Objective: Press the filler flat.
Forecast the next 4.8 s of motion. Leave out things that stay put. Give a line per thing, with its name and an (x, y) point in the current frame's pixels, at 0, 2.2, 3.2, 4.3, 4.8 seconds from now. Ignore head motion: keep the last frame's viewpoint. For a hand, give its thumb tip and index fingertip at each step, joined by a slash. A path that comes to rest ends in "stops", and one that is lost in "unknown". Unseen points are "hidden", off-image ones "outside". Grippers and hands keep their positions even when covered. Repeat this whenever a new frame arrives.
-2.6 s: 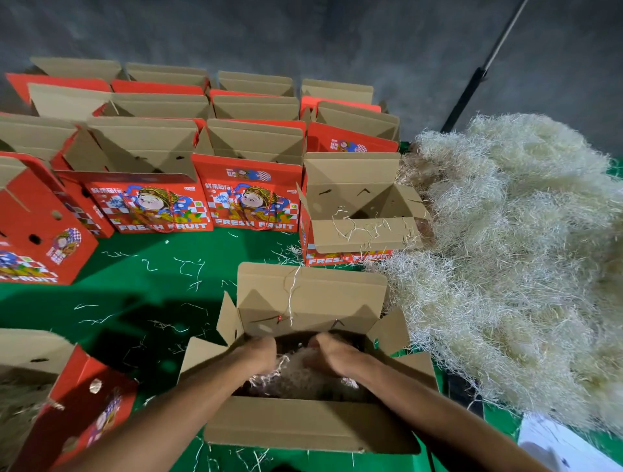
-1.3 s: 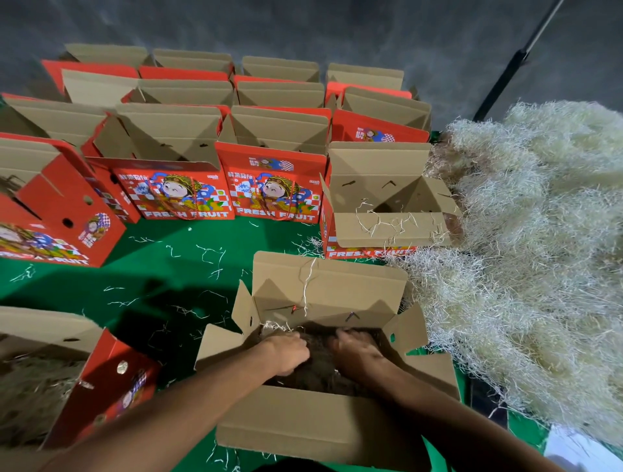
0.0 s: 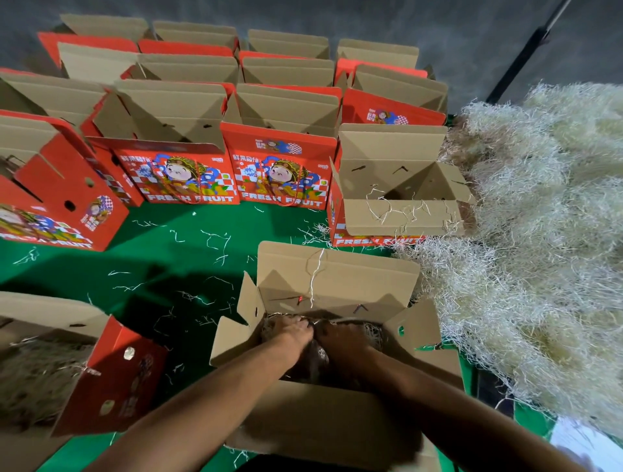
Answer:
left hand: (290, 352)/(308, 321) (283, 349)/(287, 323) (294, 352)/(295, 346) (309, 327)/(297, 324) unknown
right hand: (327, 348)/(319, 327) (356, 361)/(353, 320) (347, 358)/(349, 352) (322, 340)/(322, 345) unknown

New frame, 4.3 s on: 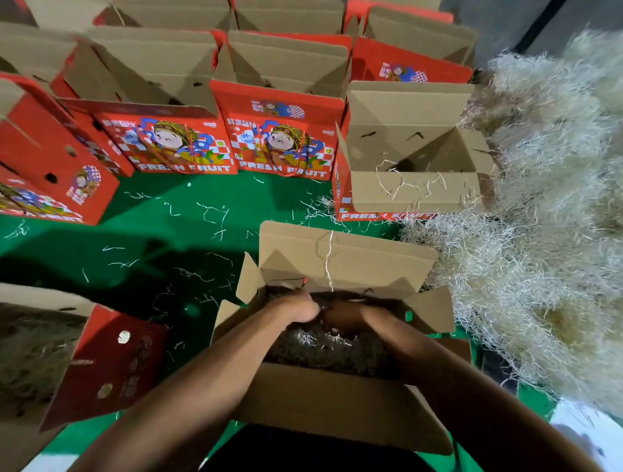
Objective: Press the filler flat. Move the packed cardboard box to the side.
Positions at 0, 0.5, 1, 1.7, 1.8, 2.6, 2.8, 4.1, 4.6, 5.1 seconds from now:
red cardboard fruit box: (336, 339) (336, 339) (336, 339) (336, 339) (336, 339) (336, 339) (336, 339) (336, 339) (341, 340) (317, 307)
wad of shredded paper filler: (324, 343) (325, 340) (326, 338) (327, 339) (325, 338) (325, 340) (330, 347) (349, 378) (389, 426) (389, 426)

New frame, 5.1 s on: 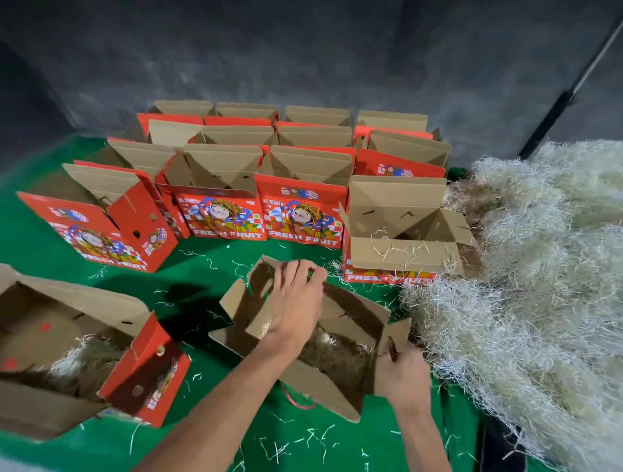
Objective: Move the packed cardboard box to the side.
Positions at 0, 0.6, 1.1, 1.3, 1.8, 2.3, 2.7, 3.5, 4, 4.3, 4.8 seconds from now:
red cardboard fruit box: (311, 336) (281, 318) (286, 368) (271, 378) (229, 374) (202, 361) (178, 360) (122, 346) (94, 335) (88, 334) (99, 338)
red cardboard fruit box: (78, 350) (78, 350) (78, 350) (78, 350) (29, 363) (4, 351) outside outside outside outside outside
left hand: (316, 287)/(320, 273) (285, 282)/(285, 256) (320, 315)/(313, 305) (311, 330)/(306, 317) (264, 341)/(254, 328) (228, 341)/(222, 326) (193, 338)/(189, 325) (149, 306)/(154, 309) (112, 294)/(117, 297) (110, 290)/(116, 294) (214, 264)/(220, 258)
right hand: (384, 341)/(383, 356) (343, 305)/(344, 319) (360, 362)/(354, 371) (345, 384)/(340, 392) (299, 382)/(295, 392) (255, 367)/(252, 385) (220, 361)/(216, 378) (135, 335)/(146, 354) (115, 331)/(108, 339) (105, 328)/(106, 338) (207, 290)/(200, 296)

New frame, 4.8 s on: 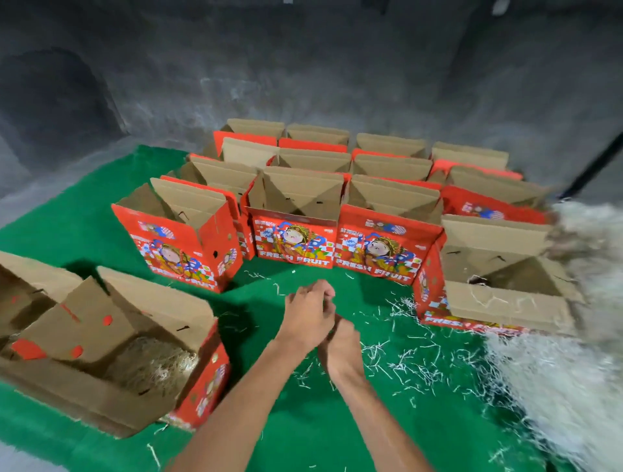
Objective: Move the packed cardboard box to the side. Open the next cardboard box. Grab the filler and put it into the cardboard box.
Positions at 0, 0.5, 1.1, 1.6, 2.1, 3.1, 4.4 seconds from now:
red cardboard fruit box: (494, 277) (532, 268) (515, 265) (518, 293) (492, 343) (430, 404) (450, 403)
left hand: (328, 303)/(334, 297) (484, 288)/(489, 279) (494, 294)/(498, 296) (490, 321)/(496, 329) (468, 373)/(471, 383) (401, 447)/(397, 429) (569, 399)/(579, 395)
right hand: (319, 331)/(315, 337) (486, 306)/(474, 299) (518, 306)/(514, 287) (518, 339)/(513, 319) (501, 395)/(492, 371) (442, 452)/(445, 445) (530, 421)/(527, 401)

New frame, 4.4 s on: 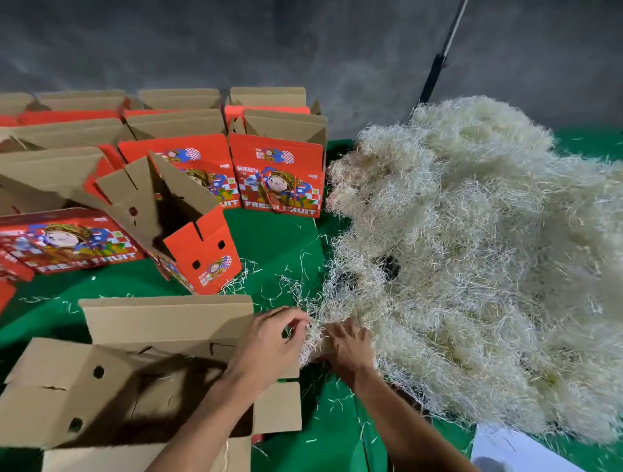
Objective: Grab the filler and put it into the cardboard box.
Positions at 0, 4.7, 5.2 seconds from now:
clump of shredded paper filler: (336, 326) (232, 216) (199, 235)
left hand: (304, 326)/(312, 318) (211, 246)/(216, 242) (196, 269)/(199, 259)
right hand: (327, 345)/(329, 325) (291, 220)/(265, 223) (217, 230)/(226, 216)

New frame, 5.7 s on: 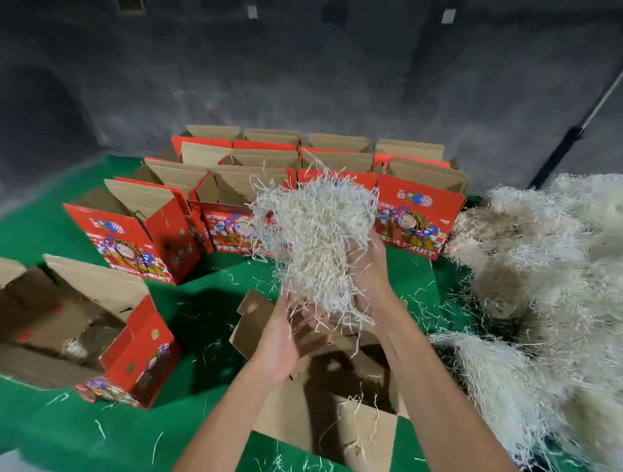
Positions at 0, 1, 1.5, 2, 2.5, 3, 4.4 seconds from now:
clump of shredded paper filler: (316, 243) (318, 314) (311, 305) (304, 295) (331, 290) (334, 304) (329, 316)
left hand: (292, 293)/(312, 299) (297, 313)/(319, 324) unknown

